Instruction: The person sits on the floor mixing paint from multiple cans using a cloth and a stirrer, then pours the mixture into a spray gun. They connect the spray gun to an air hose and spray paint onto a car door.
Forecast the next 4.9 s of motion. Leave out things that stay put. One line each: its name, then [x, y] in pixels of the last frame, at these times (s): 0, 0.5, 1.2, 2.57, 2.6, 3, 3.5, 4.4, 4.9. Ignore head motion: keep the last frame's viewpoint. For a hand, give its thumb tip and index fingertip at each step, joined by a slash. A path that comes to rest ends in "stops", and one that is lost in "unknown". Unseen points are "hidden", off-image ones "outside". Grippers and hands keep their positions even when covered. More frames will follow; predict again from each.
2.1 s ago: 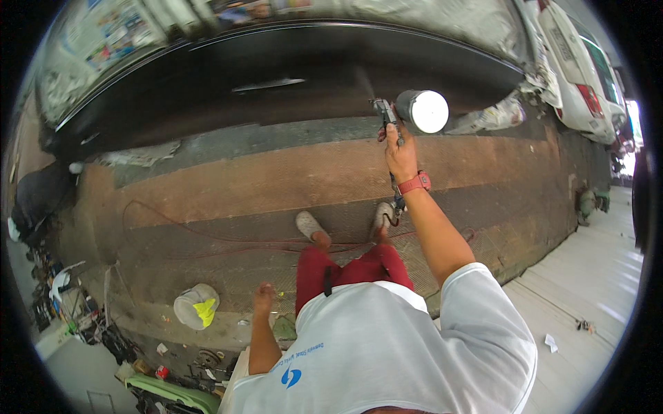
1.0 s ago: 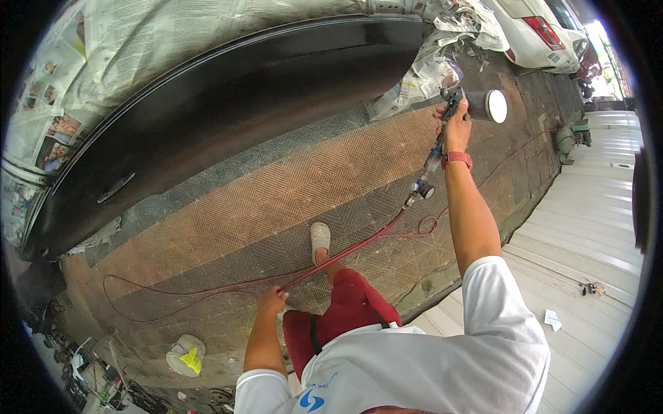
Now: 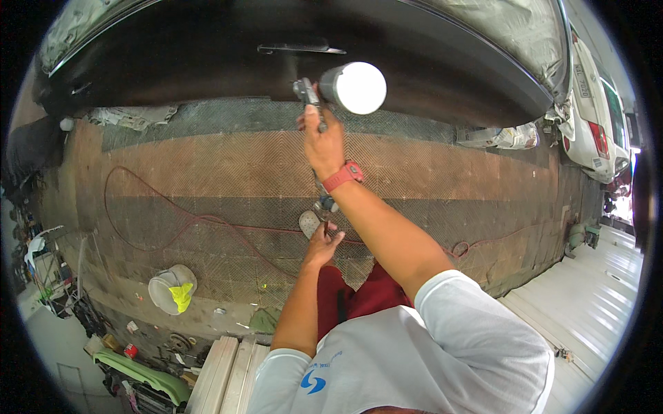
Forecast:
paint spray gun with white-lidded cup: [331, 93] [402, 112] [525, 163] [311, 114] [304, 112] [378, 121] [492, 159] [485, 158] [368, 139]
red air hose: [300, 274] [322, 275] [365, 260] [269, 270] [270, 270] [295, 268] [351, 253] [335, 248] [284, 269]
left hand: [342, 236]/[327, 226] [300, 299]/[293, 297] [335, 287]/[325, 288] [260, 319]/[259, 328] [260, 319]/[259, 328] [278, 308]/[273, 314] [331, 282]/[322, 287] [322, 287]/[315, 295] [277, 309]/[277, 318]
right hand: [306, 107]/[312, 92] [388, 118]/[370, 132] [523, 163]/[507, 165] [289, 130]/[294, 118] [283, 129]/[287, 118] [359, 136]/[361, 128] [485, 161]/[472, 162] [479, 157]/[465, 158] [349, 148]/[357, 131]

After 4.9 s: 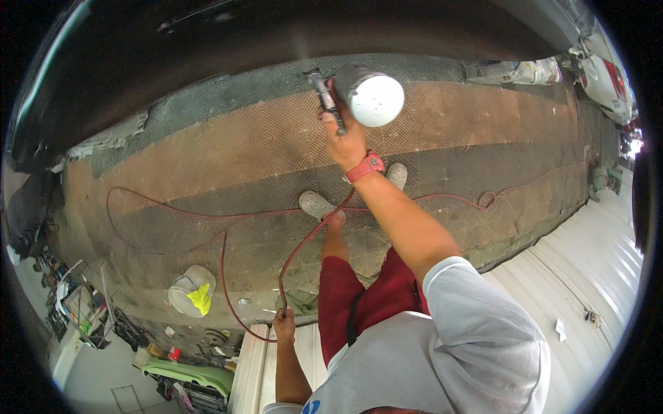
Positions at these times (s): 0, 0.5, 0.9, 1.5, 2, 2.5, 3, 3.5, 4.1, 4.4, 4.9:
paint spray gun with white-lidded cup: [348, 95] [262, 82] [450, 94] [531, 104] [485, 95] [335, 92] [280, 80] [459, 93] [515, 99] [479, 93] [337, 96]
red air hose: [289, 261] [292, 267] [332, 245] [386, 228] [373, 240] [350, 247] [352, 252] [382, 242] [391, 229] [379, 234] [358, 240]
left hand: [289, 306]/[291, 315] [293, 309]/[294, 317] [323, 288]/[317, 294] [371, 263]/[360, 267] [370, 275]/[357, 274] [349, 279]/[338, 278] [346, 280]/[336, 278] [366, 270]/[357, 270] [376, 258]/[368, 256] [368, 260]/[360, 259] [349, 264]/[341, 263]
right hand: [323, 115]/[330, 89] [249, 109]/[255, 99] [435, 101]/[428, 100] [528, 101]/[514, 103] [479, 96]/[464, 97] [315, 105]/[320, 85] [268, 102]/[271, 93] [448, 97]/[439, 98] [516, 91]/[500, 92] [475, 89]/[461, 92] [319, 108]/[324, 93]

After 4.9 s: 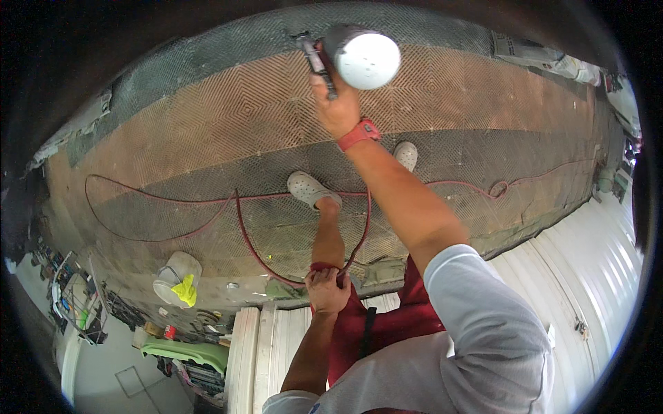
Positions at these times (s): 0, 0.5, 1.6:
paint spray gun with white-lidded cup: [340, 60] [220, 52] [528, 90]
red air hose: [358, 245] [270, 275] [375, 212]
left hand: [346, 275]/[337, 273] [338, 276]/[330, 272] [362, 261]/[350, 253]
right hand: [311, 77]/[319, 54] [213, 84]/[220, 73] [531, 81]/[512, 72]

